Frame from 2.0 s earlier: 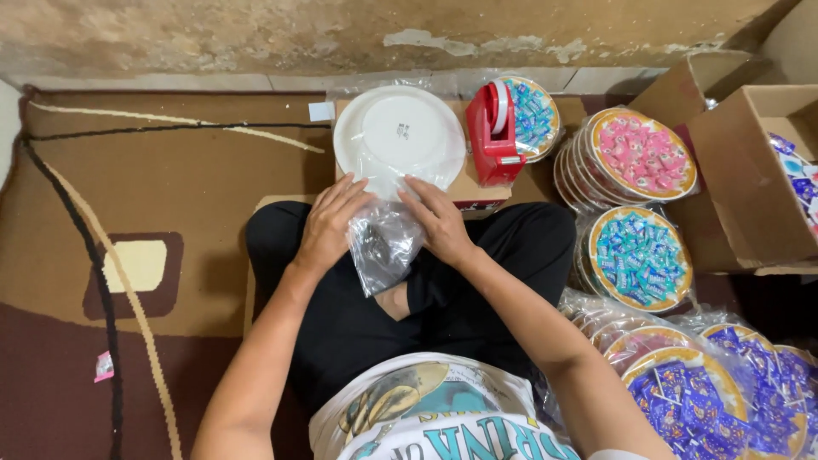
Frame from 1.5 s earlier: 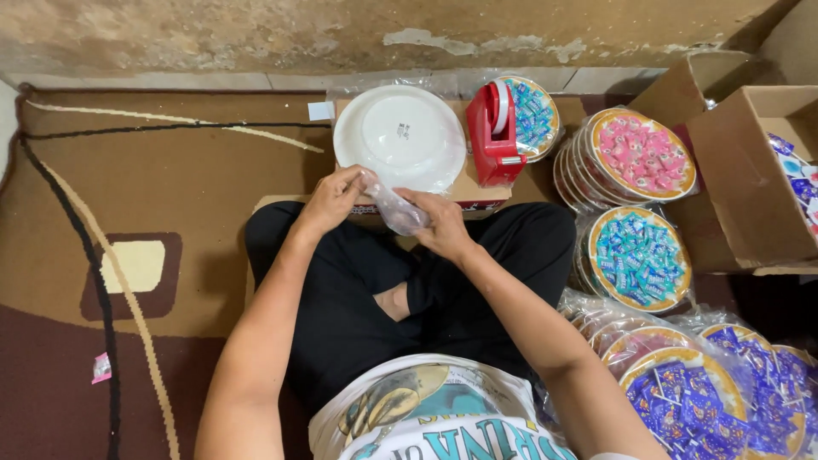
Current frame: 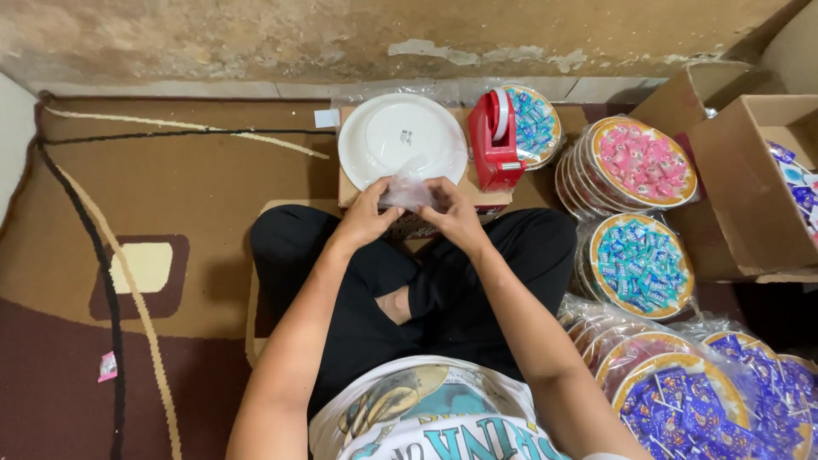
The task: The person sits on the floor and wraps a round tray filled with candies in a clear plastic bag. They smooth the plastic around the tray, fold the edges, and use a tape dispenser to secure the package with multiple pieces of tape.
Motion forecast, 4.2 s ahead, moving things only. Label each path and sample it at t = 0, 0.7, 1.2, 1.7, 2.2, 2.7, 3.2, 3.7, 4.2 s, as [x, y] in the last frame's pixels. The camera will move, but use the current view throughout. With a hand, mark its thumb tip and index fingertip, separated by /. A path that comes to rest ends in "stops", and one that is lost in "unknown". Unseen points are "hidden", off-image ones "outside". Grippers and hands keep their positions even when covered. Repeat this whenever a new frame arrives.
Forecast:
left hand: [401, 212]/[401, 179] [409, 191]/[409, 186] [418, 187]/[418, 181] [416, 178]/[413, 174] [409, 172]/[415, 168] [409, 175]/[414, 159] [403, 173]/[407, 154] [407, 172]/[406, 162] [407, 167]/[410, 168]
right hand: [416, 210]/[417, 187] [405, 196]/[410, 196] [453, 131]/[436, 132] [428, 177]/[443, 173] [426, 178]/[425, 179] [415, 169]/[429, 170] [419, 181]/[419, 151] [420, 172]/[417, 165] [420, 168]/[429, 160]

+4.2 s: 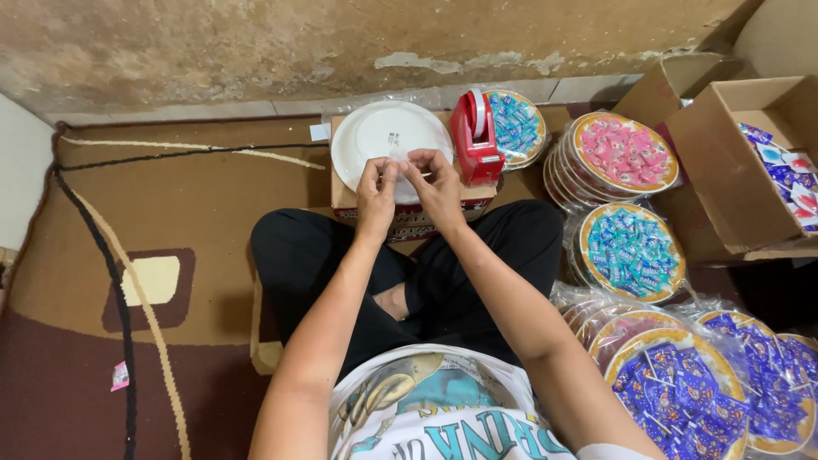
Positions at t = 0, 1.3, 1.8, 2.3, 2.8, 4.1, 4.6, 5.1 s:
left hand: [391, 164]/[395, 166] [403, 186]/[402, 170] [392, 173]/[394, 168] [398, 181]/[400, 174] [394, 194]/[395, 182] [391, 177]/[392, 178] [397, 169]/[389, 171] [401, 174]/[389, 171]
right hand: [403, 164]/[411, 156] [408, 189]/[407, 181] [408, 192]/[404, 178] [407, 187]/[405, 168] [407, 190]/[409, 189] [410, 179]/[415, 173] [412, 169]/[415, 170] [407, 175]/[417, 171]

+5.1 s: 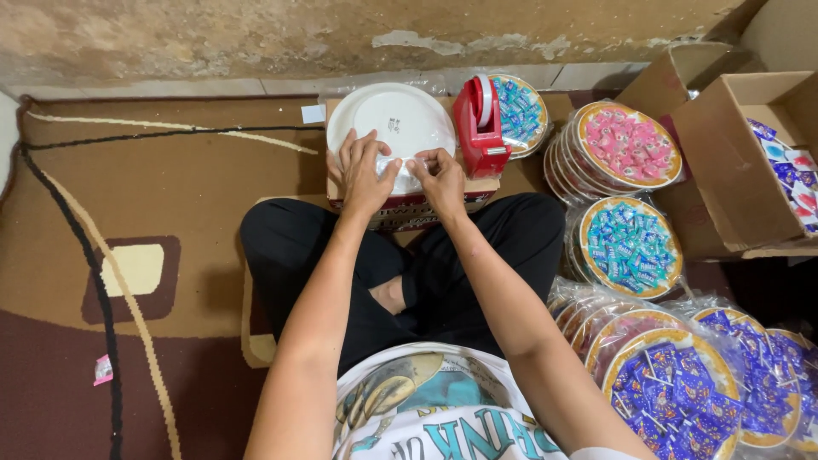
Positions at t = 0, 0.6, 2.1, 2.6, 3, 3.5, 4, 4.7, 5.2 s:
right hand: [408, 164]/[417, 160] [402, 159]/[408, 156] [477, 94]/[495, 95] [499, 113]/[502, 90] [495, 109]/[492, 95] [495, 102]/[499, 106] [495, 129]/[498, 131] [499, 147]/[499, 147] [517, 128]/[511, 124]

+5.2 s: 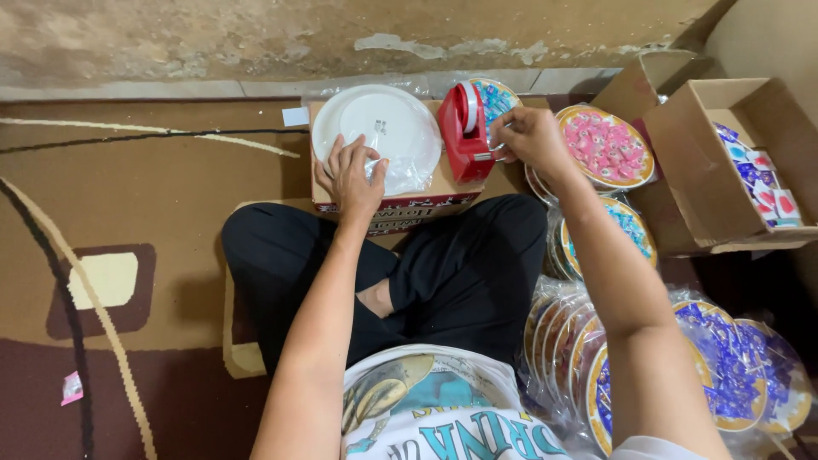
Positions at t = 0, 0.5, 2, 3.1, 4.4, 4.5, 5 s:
strip of clear tape: hidden hidden [493, 150] [485, 165] [483, 164] [483, 164] [477, 180]
right hand: [498, 133]/[491, 129] [490, 149]/[488, 143] [498, 153]/[503, 148] [482, 169]/[492, 168] [482, 163]/[483, 169] [482, 165]/[482, 170] [479, 177]/[480, 180]

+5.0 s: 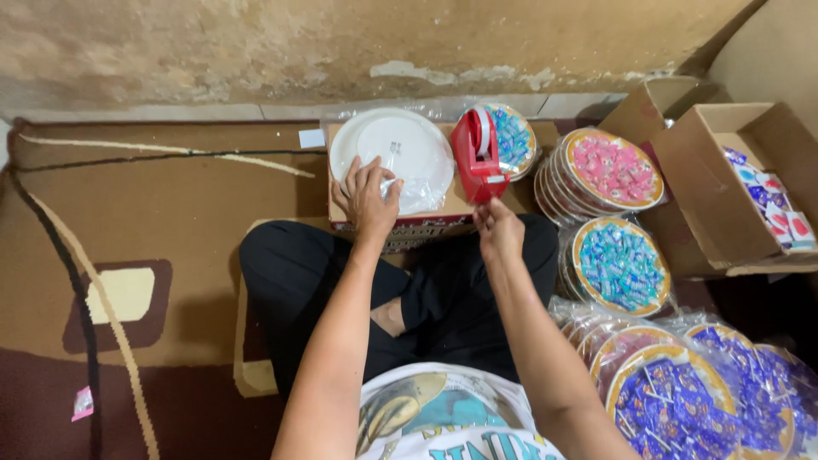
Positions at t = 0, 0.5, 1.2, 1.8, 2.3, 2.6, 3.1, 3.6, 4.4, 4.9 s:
round white tray in a clear plastic bag: [391, 160] [391, 163] [392, 163] [392, 161] [391, 161] [392, 162] [392, 161] [391, 160] [389, 172] [379, 172]
strip of clear tape: [489, 202] [425, 180] [417, 182] [405, 184] [405, 177] [414, 170] [406, 175] [411, 176] hidden hidden
left hand: [399, 184]/[392, 182] [401, 183]/[392, 184] [394, 184]/[393, 184] [395, 186]/[392, 184] [395, 185]/[391, 184] [395, 185]/[391, 184] [396, 186]/[391, 182] [395, 185]/[391, 182] [385, 189]/[363, 164] [352, 175]/[351, 142]
right hand: [491, 199]/[492, 202] [417, 188]/[428, 171] [427, 182]/[419, 176] [415, 182]/[405, 178] [404, 180]/[406, 168] [416, 179]/[416, 159] [420, 192]/[404, 172] [430, 192]/[411, 172] [409, 203]/[414, 180] [406, 226]/[413, 199]

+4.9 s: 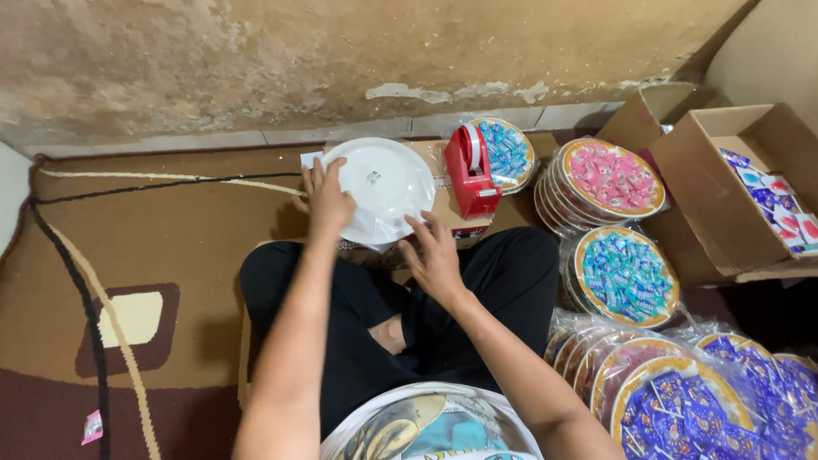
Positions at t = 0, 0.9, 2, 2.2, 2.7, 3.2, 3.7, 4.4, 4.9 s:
left hand: [348, 195]/[345, 162] [390, 202]/[357, 186] [373, 198]/[364, 165] [362, 194]/[349, 164] [381, 204]/[362, 184] [368, 195]/[365, 170] [405, 250]/[406, 234] [396, 224]/[386, 215] [404, 234]/[399, 222]
right hand: [400, 243]/[406, 215] [427, 237]/[428, 219] [399, 244]/[406, 218] [408, 242]/[414, 221] [433, 241]/[432, 226] [435, 248]/[436, 225] [421, 234]/[423, 233] [403, 221]/[416, 212] [410, 231]/[403, 220]

